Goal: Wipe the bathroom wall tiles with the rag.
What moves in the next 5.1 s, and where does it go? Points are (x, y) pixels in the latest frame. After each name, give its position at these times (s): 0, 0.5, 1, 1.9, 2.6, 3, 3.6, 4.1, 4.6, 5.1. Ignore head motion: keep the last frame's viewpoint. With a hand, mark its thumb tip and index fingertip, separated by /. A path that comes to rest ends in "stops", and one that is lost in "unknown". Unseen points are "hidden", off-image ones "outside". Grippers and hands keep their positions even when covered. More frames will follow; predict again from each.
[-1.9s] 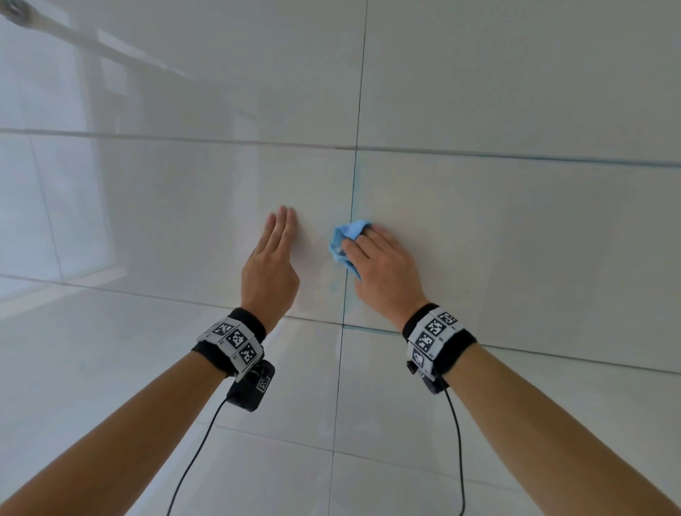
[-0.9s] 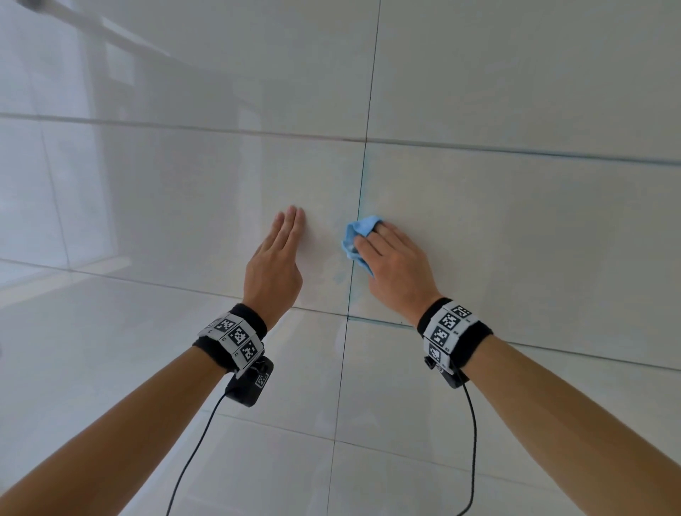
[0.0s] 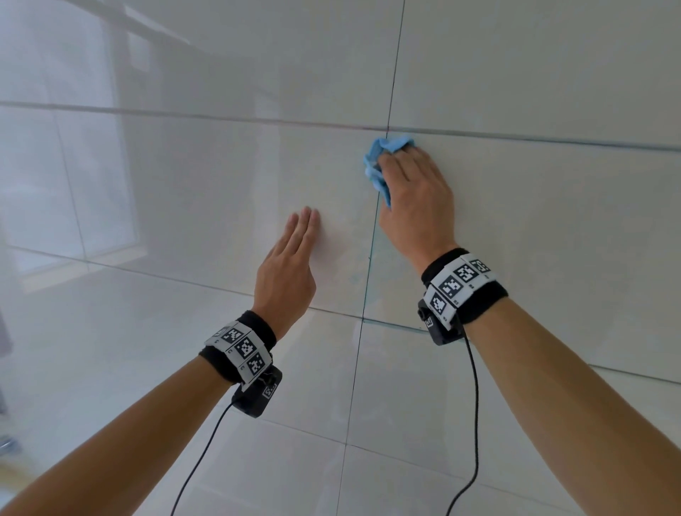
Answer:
light blue rag: (381, 163) (378, 219) (386, 248) (409, 306) (431, 163) (371, 166) (372, 203) (366, 249) (396, 126) (365, 221)
left hand: (292, 265)/(310, 214) (293, 264)/(310, 216) (300, 253)/(313, 210) (376, 302)/(406, 304) (325, 224)/(338, 194) (297, 183)/(299, 135) (301, 210)/(306, 160) (299, 214)/(308, 166) (301, 222)/(311, 170) (298, 227)/(311, 173)
right hand: (388, 181)/(385, 160) (387, 232)/(382, 213) (382, 231)/(373, 222) (411, 274)/(395, 271) (418, 165)/(438, 159) (392, 184)/(379, 173) (391, 216)/(382, 209) (382, 255)/(376, 252) (420, 148)/(408, 135) (379, 242)/(374, 224)

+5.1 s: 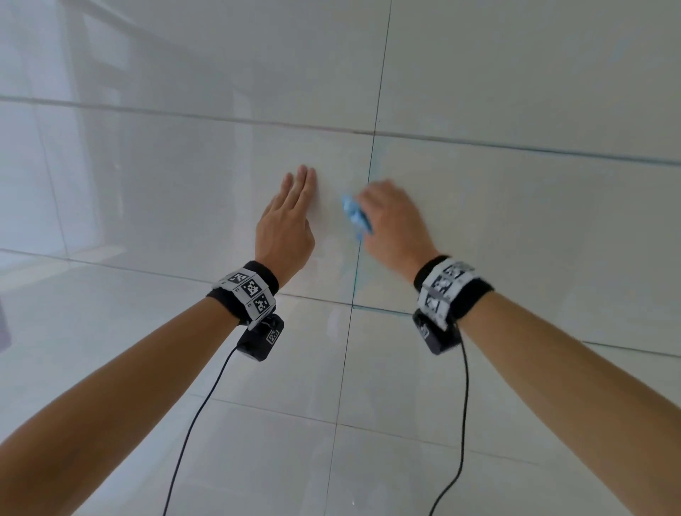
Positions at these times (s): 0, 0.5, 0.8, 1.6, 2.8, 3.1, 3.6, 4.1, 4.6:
light blue rag: (356, 215) (352, 219) (340, 306) (414, 324) (385, 260) (417, 131) (344, 239) (347, 220) (314, 243)
left hand: (293, 221)/(306, 172) (292, 219)/(305, 173) (291, 218)/(304, 174) (398, 344)/(408, 344) (365, 255)/(371, 259) (317, 177)/(336, 162) (275, 206)/(305, 158) (260, 241)/(289, 196) (240, 272)/(276, 224)
right hand: (368, 234)/(365, 217) (367, 228)/(359, 217) (354, 307)/(346, 304) (417, 302)/(411, 290) (370, 272)/(397, 241) (406, 166)/(423, 125) (359, 254)/(347, 240) (368, 233)/(357, 223) (331, 265)/(314, 231)

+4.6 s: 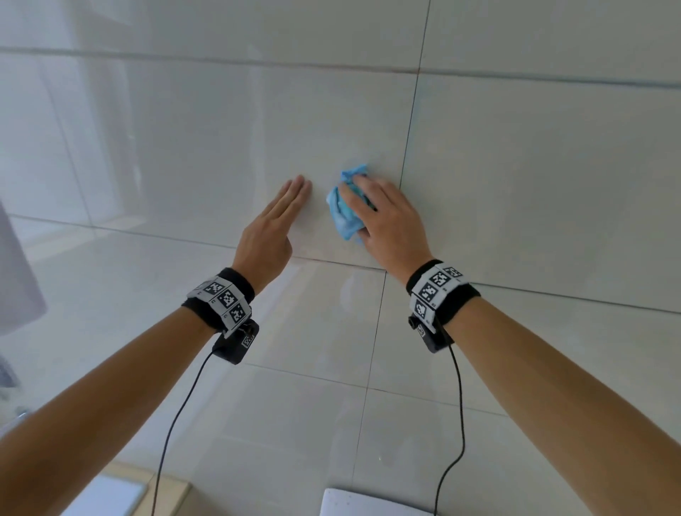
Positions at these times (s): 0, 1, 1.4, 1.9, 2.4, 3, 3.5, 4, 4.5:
light blue rag: (346, 204) (391, 190) (390, 169) (398, 130) (385, 237) (375, 289) (365, 297) (485, 314) (583, 331)
left hand: (267, 238)/(305, 185) (310, 220)/(330, 164) (318, 208)/(337, 152) (315, 209)/(334, 161) (308, 236)/(326, 191) (303, 248)/(325, 208) (319, 250)/(339, 209) (421, 265)/(453, 228) (496, 287)/(527, 251)
right hand: (364, 228)/(347, 191) (409, 218)/(397, 174) (403, 207)/(400, 157) (400, 175)/(410, 116) (405, 257)/(393, 216) (393, 305)/(377, 271) (385, 314)/(371, 282) (495, 335)/(492, 296) (580, 348)/(595, 314)

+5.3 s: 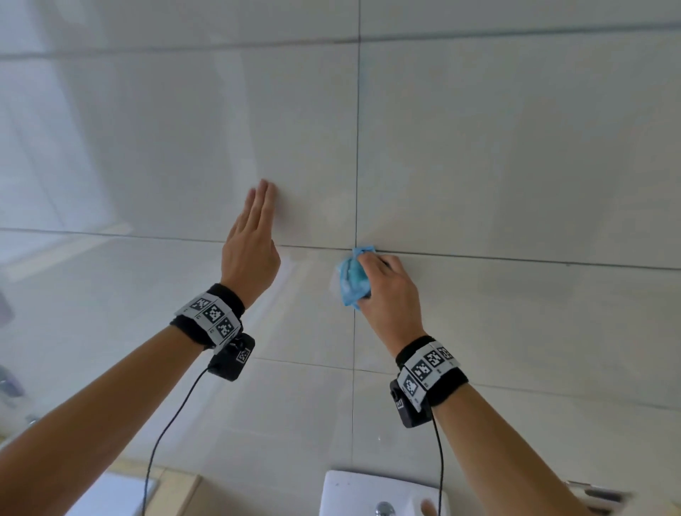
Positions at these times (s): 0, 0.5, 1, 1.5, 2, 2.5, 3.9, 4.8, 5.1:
light blue rag: (355, 278) (326, 285) (364, 186) (356, 138) (351, 83) (356, 70) (364, 63) (351, 130) (329, 273)
left hand: (257, 246)/(266, 189) (249, 251)/(268, 195) (241, 238)/(257, 180) (262, 223)/(271, 160) (277, 192)/(287, 129) (280, 188)/(287, 130) (278, 192)/(290, 136) (273, 207)/(292, 153) (249, 233)/(269, 182)
right hand: (362, 302)/(361, 265) (343, 302)/(329, 271) (375, 210)/(372, 166) (373, 163)/(365, 114) (364, 122)/(360, 56) (367, 119)/(370, 49) (375, 106)/(380, 54) (359, 163)/(359, 105) (346, 285)/(330, 256)

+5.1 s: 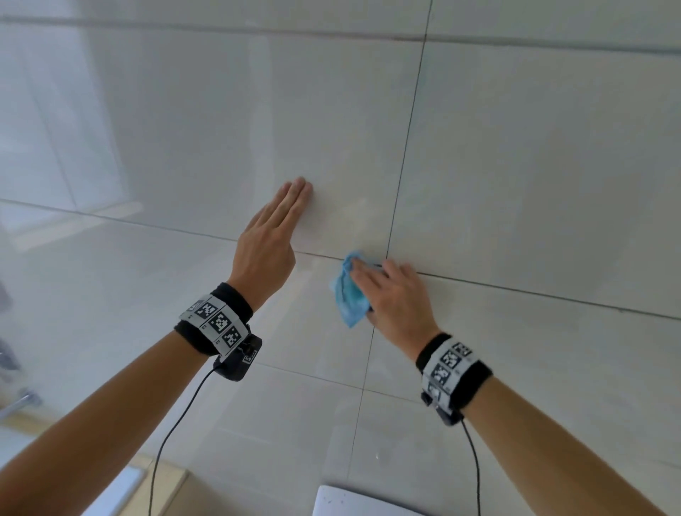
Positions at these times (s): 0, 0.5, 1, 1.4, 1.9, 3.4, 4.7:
light blue rag: (352, 289) (385, 299) (476, 315) (529, 323) (652, 346) outside (501, 208)
left hand: (273, 238)/(301, 186) (334, 240)/(361, 190) (341, 245)/(369, 195) (421, 278)/(457, 238) (511, 317)/(551, 275) (675, 348)/outside (343, 225)/(338, 147)
right hand: (368, 304)/(356, 271) (398, 315)/(391, 280) (483, 330)/(489, 298) (535, 345)/(544, 308) (641, 371)/(671, 331) outside (529, 224)/(515, 184)

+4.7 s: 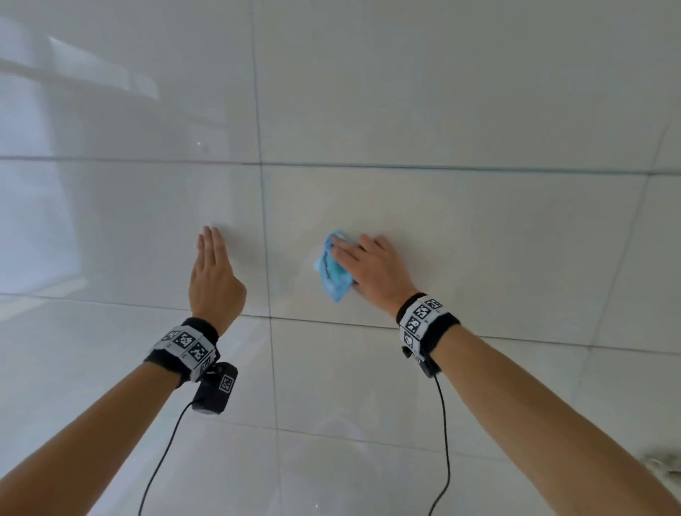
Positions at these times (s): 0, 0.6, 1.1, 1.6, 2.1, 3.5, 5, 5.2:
light blue rag: (334, 266) (348, 208) (436, 185) (248, 196) (238, 390) hidden hidden hidden
left hand: (220, 288)/(211, 233) (206, 293)/(211, 235) (215, 290)/(213, 234) (189, 300)/(206, 245) (147, 379)/(154, 329) unknown
right hand: (358, 275)/(339, 249) (362, 231)/(358, 186) (409, 204)/(446, 174) (267, 229)/(254, 181) (251, 405)/(239, 376) unknown

